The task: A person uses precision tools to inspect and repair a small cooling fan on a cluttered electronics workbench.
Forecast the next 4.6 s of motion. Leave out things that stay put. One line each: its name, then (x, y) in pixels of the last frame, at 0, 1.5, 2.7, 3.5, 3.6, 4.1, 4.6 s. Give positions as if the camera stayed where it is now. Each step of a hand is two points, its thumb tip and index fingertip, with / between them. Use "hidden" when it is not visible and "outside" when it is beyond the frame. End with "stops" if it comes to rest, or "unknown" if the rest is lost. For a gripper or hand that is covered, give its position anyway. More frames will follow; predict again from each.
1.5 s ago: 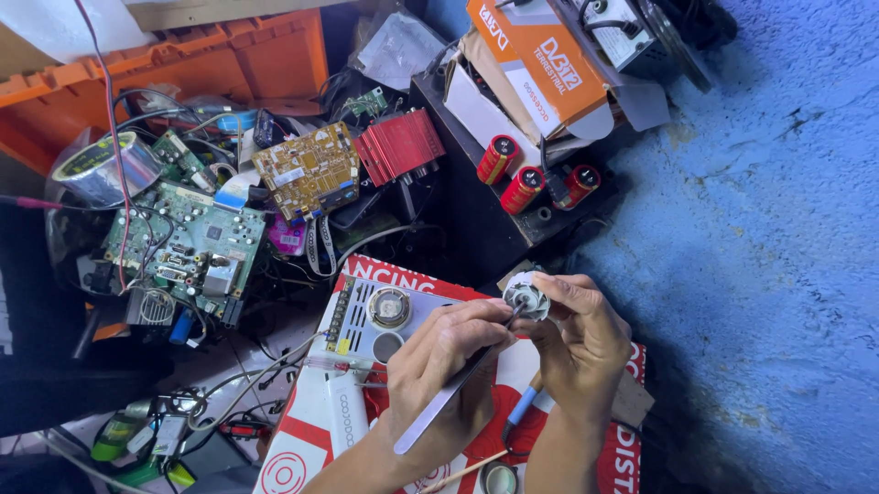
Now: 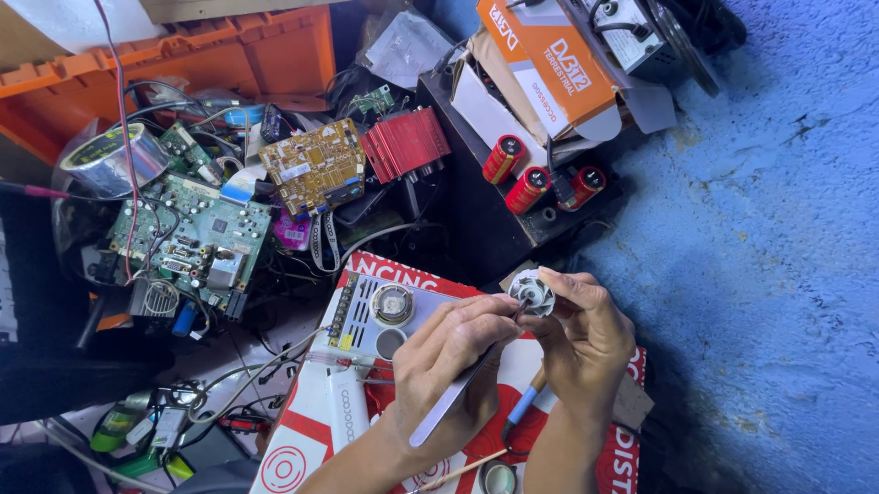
small white cooling fan: (532, 294) (530, 297) (528, 296) (529, 296) (529, 295) (526, 294) (511, 289)
right hand: (522, 319)/(545, 280) (524, 320)/(545, 284) (521, 323)/(542, 284) (521, 323)/(543, 282) (523, 323)/(544, 282) (520, 320)/(540, 283) (506, 312)/(524, 276)

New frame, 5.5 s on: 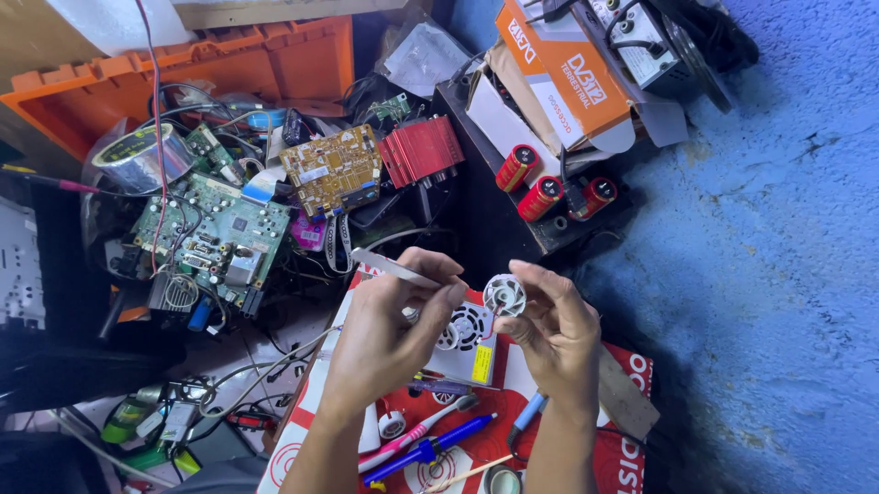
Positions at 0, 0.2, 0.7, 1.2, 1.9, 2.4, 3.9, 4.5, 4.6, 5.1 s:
small white cooling fan: (504, 296) (499, 296) (484, 298) (477, 298) (477, 300) (479, 300) (517, 283) stops
metal tweezers: (412, 277) (426, 274) (423, 267) (419, 262) (417, 262) (415, 264) (442, 286) (429, 282) (428, 278) (438, 281)
left hand: (460, 289)/(462, 287) (473, 301)/(481, 295) (470, 304)/(477, 281) (465, 301)/(475, 280) (463, 305)/(473, 284) (465, 307)/(475, 288) (466, 305)/(464, 319) (456, 303)/(459, 319) (455, 299)/(462, 307) (471, 309)/(466, 312)
right hand: (498, 323)/(519, 268) (490, 322)/(516, 279) (485, 313)/(490, 275) (477, 311)/(485, 273) (479, 317)/(488, 277) (481, 319)/(490, 279) (497, 298)/(537, 269) stops

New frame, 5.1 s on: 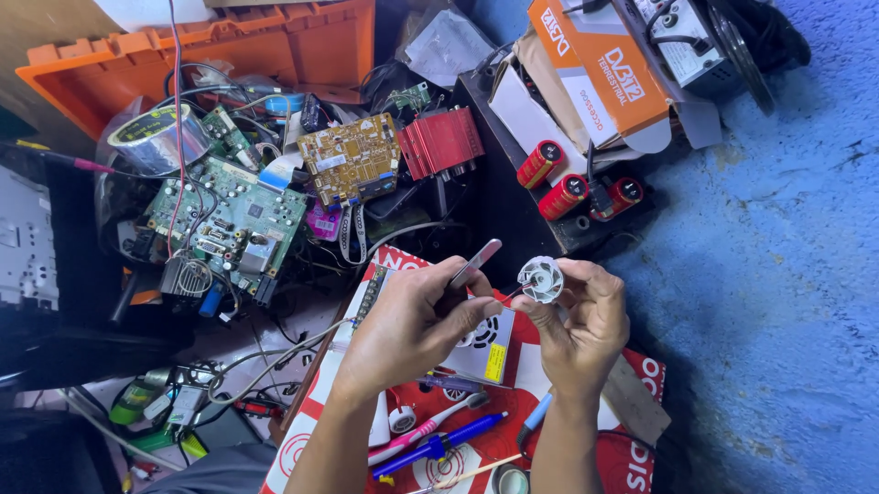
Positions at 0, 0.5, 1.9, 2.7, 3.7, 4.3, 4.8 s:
small white cooling fan: (541, 280) (539, 278) (533, 286) (536, 295) (535, 306) (524, 300) (521, 302)
metal tweezers: (460, 276) (466, 278) (457, 278) (461, 277) (460, 271) (461, 296) (438, 280)
left hand: (493, 306)/(488, 309) (500, 311)/(499, 289) (486, 306)/(483, 318) (496, 295)/(497, 309) (502, 293)/(487, 314) (511, 321)/(489, 335) (477, 308)/(491, 286)
right hand: (518, 297)/(564, 267) (516, 296)/(562, 267) (511, 301)/(557, 270) (510, 310)/(562, 266) (504, 326)/(546, 288) (506, 322)/(532, 281) (503, 323)/(513, 276)

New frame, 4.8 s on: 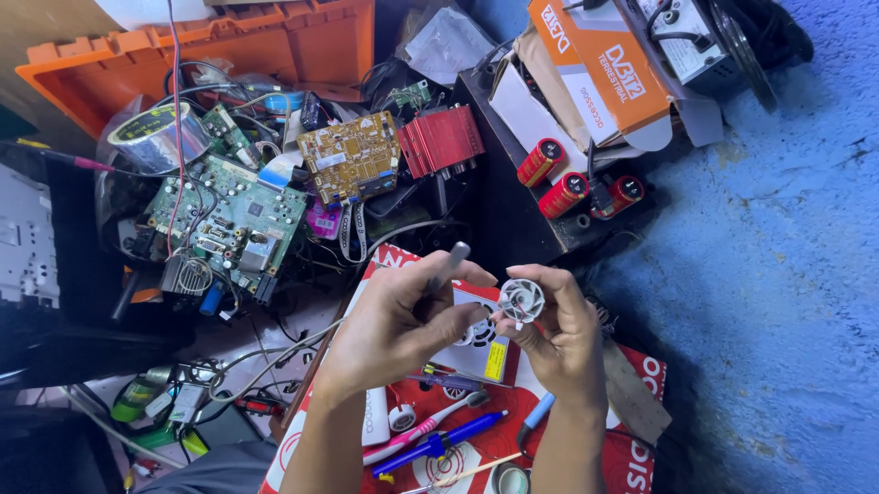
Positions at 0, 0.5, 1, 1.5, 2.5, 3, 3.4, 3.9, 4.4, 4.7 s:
small white cooling fan: (521, 301) (492, 312) (492, 315) (495, 317) (499, 320) (501, 323) stops
metal tweezers: (437, 279) (453, 291) (440, 269) (438, 260) (433, 256) (432, 273) (430, 274) (427, 271) (431, 266) (434, 266)
left hand: (475, 306)/(490, 284) (497, 310)/(492, 309) (493, 290)/(490, 292) (489, 286)/(479, 287) (477, 283)/(488, 269) (476, 299)/(493, 287) (479, 301)/(484, 300) stops
right hand: (502, 321)/(513, 274) (484, 340)/(490, 289) (497, 337)/(489, 294) (510, 337)/(492, 287) (519, 338)/(495, 288) (525, 338)/(496, 289) (525, 336)/(491, 289) (524, 338)/(498, 300) (519, 340)/(497, 304) (514, 338)/(496, 303)

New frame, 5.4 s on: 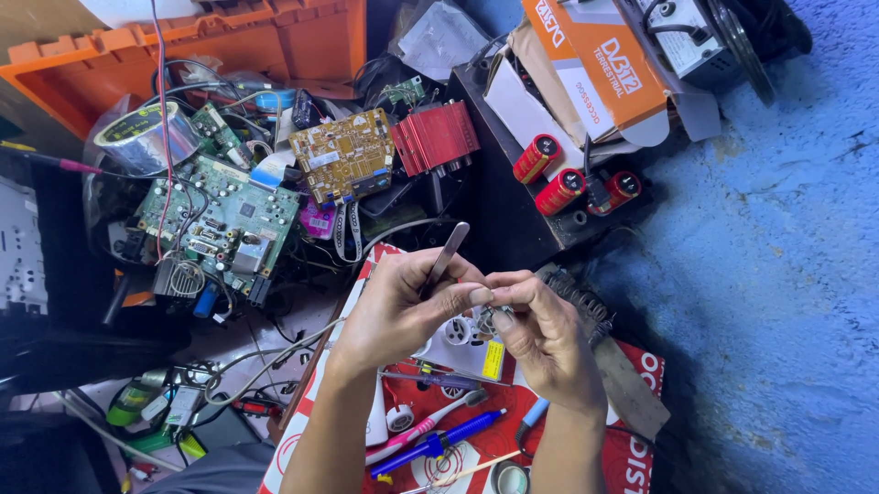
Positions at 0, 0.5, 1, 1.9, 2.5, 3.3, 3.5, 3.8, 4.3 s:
small white cooling fan: (494, 318) (503, 309) (503, 306) (510, 298) (518, 297) (519, 305) (516, 307) (514, 311) (509, 312)
metal tweezers: (438, 269) (429, 263) (459, 266) (459, 259) (467, 261) (445, 259) (447, 265) (452, 267) (453, 253)
left hand: (488, 292)/(482, 299) (468, 290)/(471, 285) (494, 301)/(491, 301) (491, 292)/(489, 294) (490, 285)/(488, 300) (486, 281)/(490, 280) (487, 284)/(489, 289) (487, 287)/(488, 300) (481, 288)/(477, 300)
right hand: (499, 316)/(490, 303) (510, 309)/(500, 299) (510, 306)/(506, 291) (510, 296)/(507, 283) (510, 298)/(502, 287) (520, 298)/(510, 285) (519, 301)/(509, 290) (520, 306)/(507, 294) (508, 312)/(500, 298)

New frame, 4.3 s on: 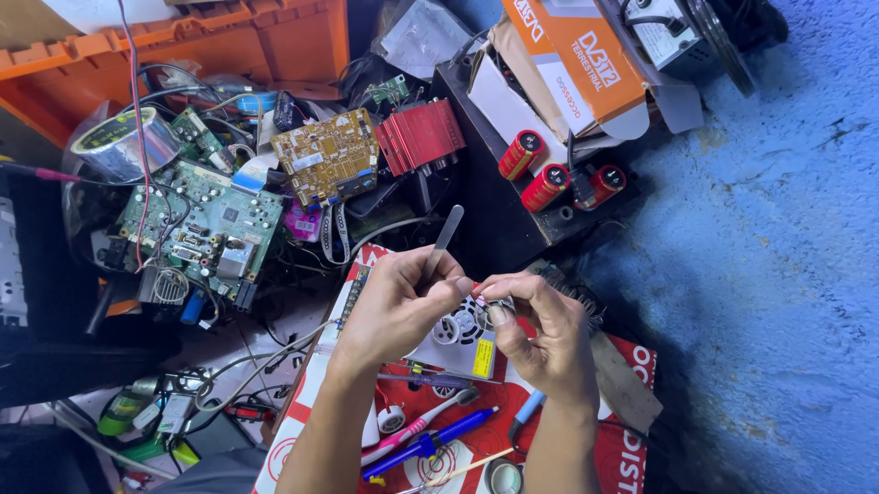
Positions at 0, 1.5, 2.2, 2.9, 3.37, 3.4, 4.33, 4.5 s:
small white cooling fan: (494, 310) (502, 306) (497, 309) (499, 300) (509, 292) stops
left hand: (466, 287)/(462, 299) (467, 292)/(467, 300) (477, 290)/(471, 305) (475, 271)/(468, 285) (465, 264)/(468, 270) (467, 265)/(469, 270) (473, 273)/(469, 284) (478, 276)/(472, 290)
right hand: (494, 310)/(486, 296) (508, 302)/(496, 288) (508, 306)/(491, 291) (485, 327)/(493, 278) (495, 318)/(500, 263) (497, 317)/(501, 261) (498, 316)/(495, 270) (498, 314)/(495, 272)

